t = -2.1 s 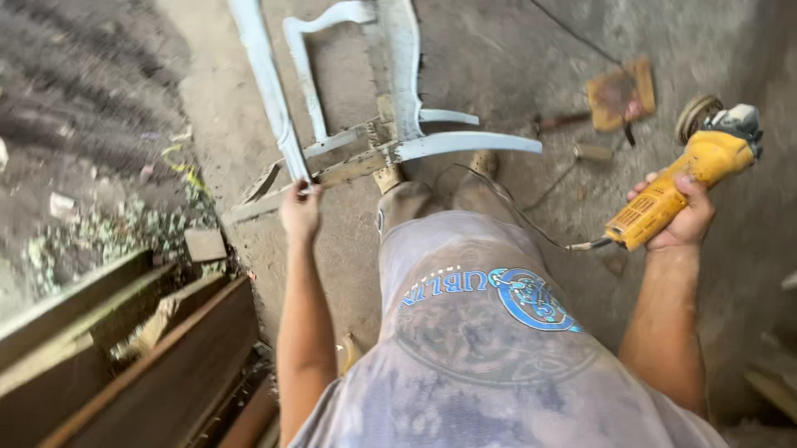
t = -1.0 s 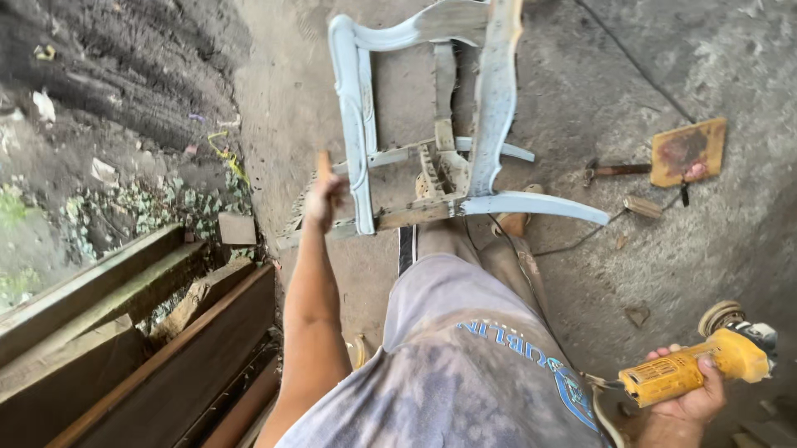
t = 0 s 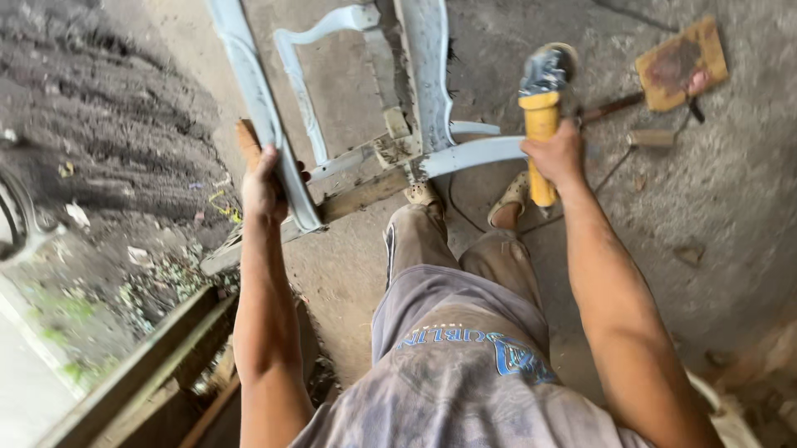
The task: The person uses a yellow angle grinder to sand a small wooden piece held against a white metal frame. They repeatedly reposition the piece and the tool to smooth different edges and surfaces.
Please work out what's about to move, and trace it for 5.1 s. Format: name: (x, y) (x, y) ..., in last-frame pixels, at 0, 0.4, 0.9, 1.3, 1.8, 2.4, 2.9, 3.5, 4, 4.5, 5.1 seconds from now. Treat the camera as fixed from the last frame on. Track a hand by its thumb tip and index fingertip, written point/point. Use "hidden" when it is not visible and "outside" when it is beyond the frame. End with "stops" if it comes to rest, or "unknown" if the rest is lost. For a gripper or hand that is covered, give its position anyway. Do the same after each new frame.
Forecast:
yellow angle grinder: (542, 122) (576, 151) (642, 261) (683, 272) (684, 237) (682, 208) (579, 115) (558, 128) (616, 169) (678, 163) (677, 77)
small wooden block: (249, 143) outside outside (417, 74) (451, 174) (470, 205) (258, 192) (194, 54) (165, 150) (318, 206) (411, 251)
white armchair frame: (355, 118) (367, 69) (398, 29) (359, 61) (387, 76) (380, 116) (371, 100) (376, 93) (349, 119) (355, 145) (355, 145)
left hand: (272, 144)/(283, 146) (281, 25)/outside outside (385, 81)/(404, 25) (424, 159)/(460, 140) (451, 202)/(462, 185) (293, 192)/(242, 194) (215, 94)/(177, 61) (184, 169)/(143, 152) (327, 221)/(318, 209) (410, 260)/(396, 233)
right hand: (524, 143)/(550, 128) (548, 166)/(574, 149) (615, 256)/(628, 249) (662, 270)/(668, 268) (660, 245)/(665, 241) (665, 209)/(659, 205) (561, 126)/(565, 118) (544, 142)/(540, 140) (603, 183)/(604, 176) (665, 167)/(656, 164) (681, 81)/(659, 90)

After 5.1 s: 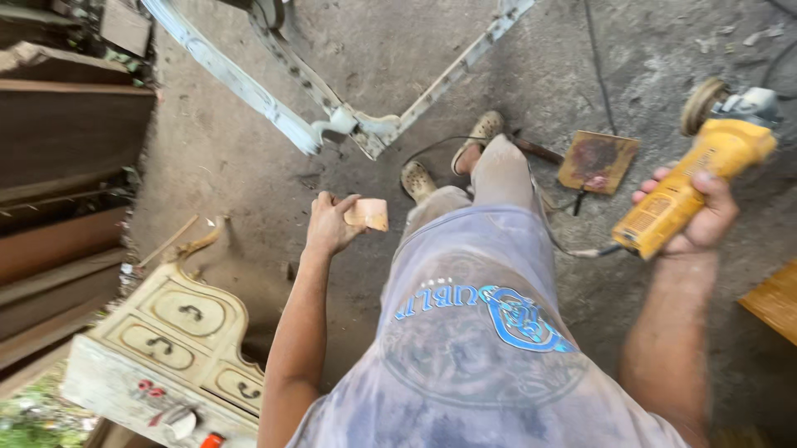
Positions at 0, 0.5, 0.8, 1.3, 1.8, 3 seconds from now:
yellow angle grinder: (697, 172) (689, 100) (712, 44) outside outside (260, 159)
small wooden block: (367, 214) (373, 205) (421, 173) (437, 143) (333, 81) (331, 183)
left hand: (363, 223)/(355, 188) (368, 213)/(367, 189) (430, 178)/(424, 159) (451, 162)/(445, 137) (373, 76)/(357, 51) (342, 198)/(322, 169)
right hand: (700, 180)/(674, 172) (690, 101)/(667, 92) (713, 39)/(687, 42) outside outside (287, 198)/(274, 164)

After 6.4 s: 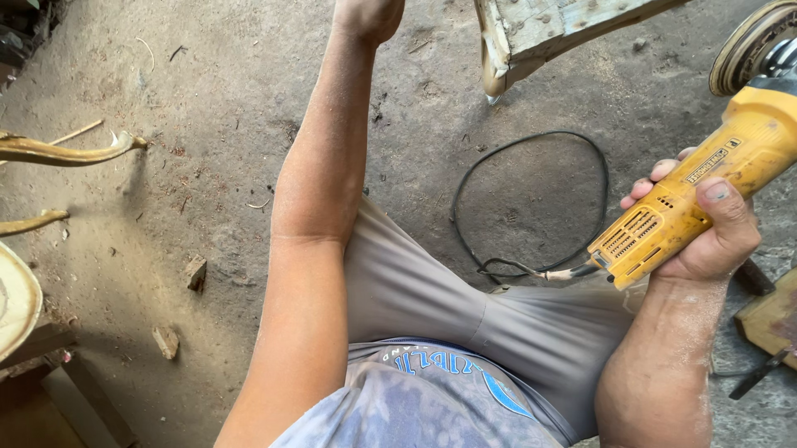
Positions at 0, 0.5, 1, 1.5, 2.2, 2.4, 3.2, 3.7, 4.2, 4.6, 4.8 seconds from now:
yellow angle grinder: (710, 168) (710, 169) (713, 162) (714, 149) (716, 153) (714, 161) (718, 152) (736, 152) (708, 138) (737, 123) (731, 120)
right hand: (705, 197)/(688, 168) (706, 198)/(687, 166) (703, 183)/(685, 153) (708, 174)/(685, 147) (708, 178)/(684, 149) (710, 182)/(684, 154) (693, 174)/(684, 137) (717, 168)/(702, 128) (708, 151)/(676, 123) (731, 137)/(697, 102) (729, 139)/(694, 104)

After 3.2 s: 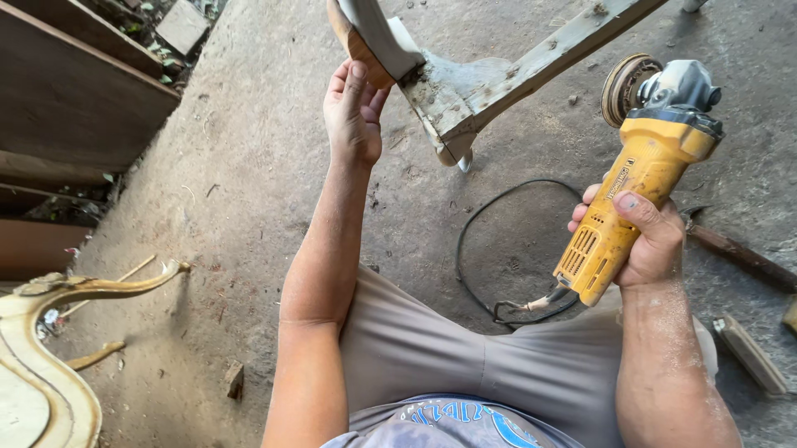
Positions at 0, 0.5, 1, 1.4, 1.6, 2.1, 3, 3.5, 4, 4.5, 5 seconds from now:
yellow angle grinder: (638, 180) (649, 177) (622, 172) (633, 156) (630, 156) (662, 162) (651, 172) (686, 155) (694, 151) (665, 156) (674, 162)
small wooden block: (359, 47) (369, 56) (329, 70) (325, 34) (322, 36) (334, 48) (347, 44) (344, 15) outside outside outside
left hand: (354, 68)/(357, 59) (334, 66)/(354, 57) (322, 64)/(336, 47) (316, 48)/(325, 38) (312, 47)/(324, 39) (309, 41)/(325, 37) (315, 29)/(325, 19) (328, 27)/outside (378, 39)/outside (397, 37)/outside (407, 42)/outside
right hand: (622, 200)/(611, 175) (635, 192)/(620, 166) (621, 181)/(599, 166) (628, 167)/(603, 149) (629, 169)/(603, 151) (662, 168)/(634, 149) (658, 170)/(623, 157) (701, 159)/(668, 142) (707, 148)/(674, 142) (670, 150)/(650, 139) (678, 159)/(662, 147)

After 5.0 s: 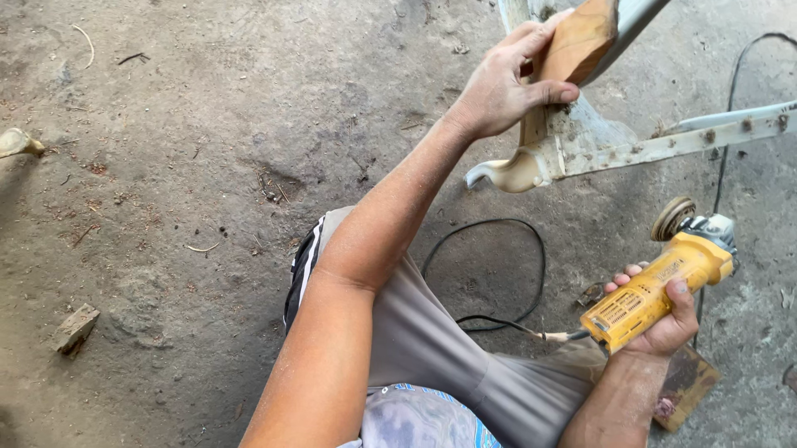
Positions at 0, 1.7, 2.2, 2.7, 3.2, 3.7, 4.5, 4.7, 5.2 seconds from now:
yellow angle grinder: (663, 284) (664, 315) (682, 330) (648, 335) (648, 327) (705, 330) (724, 321) (642, 289) (541, 269)
small wooden block: (579, 45) (426, 53) (453, 77) (477, 97) (496, 87) (520, 133) (519, 125) stops
left hand: (579, 98)/(562, 16) (480, 77)/(480, 57) unknown
right hand: (674, 286)/(652, 269) (612, 305)/(575, 288) (648, 344)/(626, 322) (634, 342)/(612, 322) (636, 338)/(613, 316) (654, 328)/(633, 296) (681, 321)/(684, 282) (618, 274)/(619, 263) (511, 271)/(534, 277)

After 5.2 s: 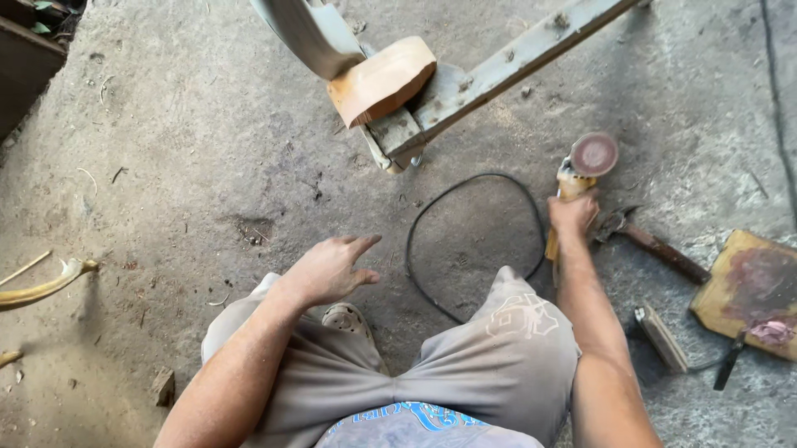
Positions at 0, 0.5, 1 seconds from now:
yellow angle grinder: (574, 193) (564, 143) (564, 143)
left hand: (379, 281)/(379, 237) (358, 276)/(355, 243) outside/(115, 413)
right hand: (554, 198)/(590, 191) (541, 242)/(560, 225) outside

